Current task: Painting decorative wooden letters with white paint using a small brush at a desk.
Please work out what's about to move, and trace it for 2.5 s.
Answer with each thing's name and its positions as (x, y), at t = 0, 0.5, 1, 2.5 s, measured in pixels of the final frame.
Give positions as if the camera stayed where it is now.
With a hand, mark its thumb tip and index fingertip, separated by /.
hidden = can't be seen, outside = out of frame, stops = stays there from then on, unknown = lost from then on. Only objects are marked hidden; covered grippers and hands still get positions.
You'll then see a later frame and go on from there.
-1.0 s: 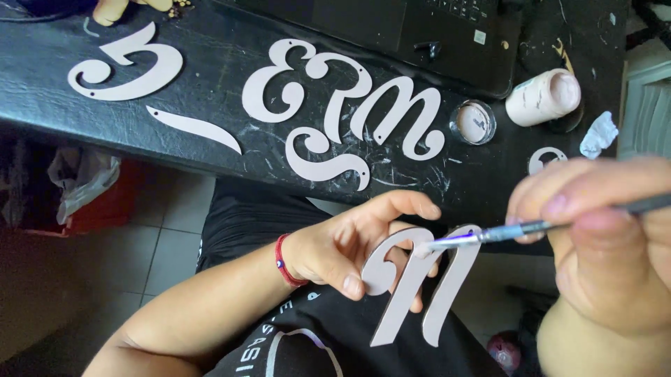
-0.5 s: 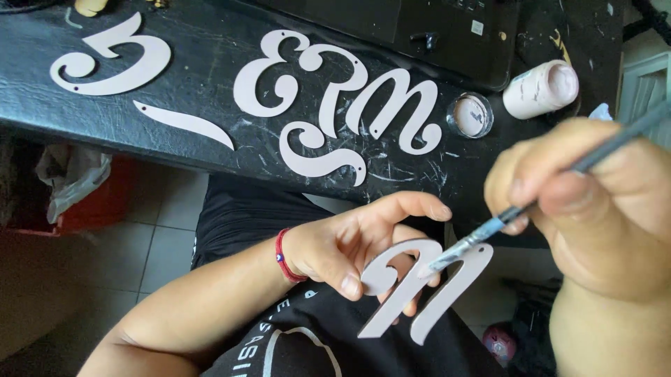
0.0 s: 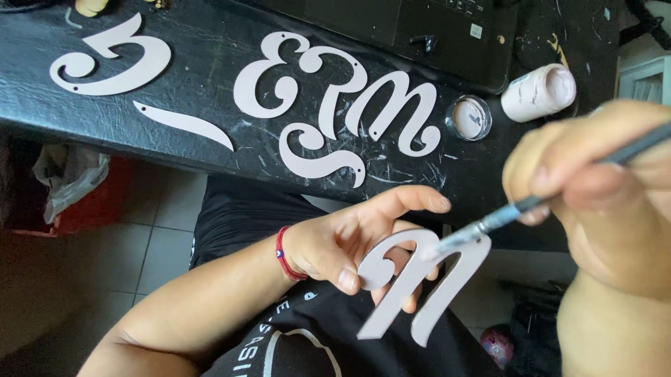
small paintbrush with dark handle: (550, 196) (563, 184) (546, 159) (562, 106)
white wooden letter N: (417, 274) (419, 271) (418, 269) (425, 260)
left hand: (350, 284)/(441, 204) (351, 285)/(443, 200) (353, 284)/(444, 196) (363, 279)/(445, 188)
right hand: (596, 172)/(554, 185) (608, 179)/(591, 168) (607, 91)/(556, 116) (550, 103)/(522, 123)

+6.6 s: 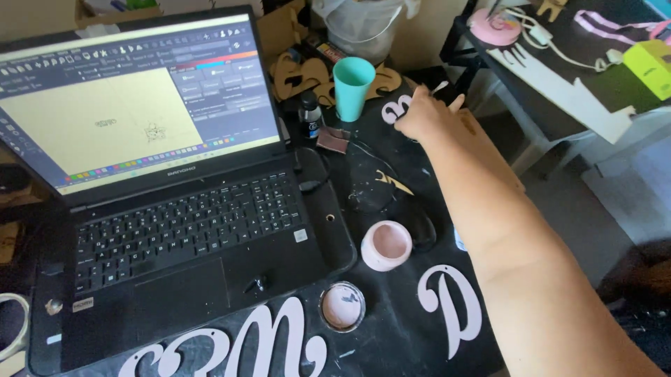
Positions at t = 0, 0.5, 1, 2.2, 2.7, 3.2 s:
small paintbrush with dark handle: (437, 90) (448, 75) (605, 191) (476, 365) outside outside
right hand: (403, 125)/(420, 98) (402, 108)/(430, 75) (560, 172)/(546, 167) outside outside outside

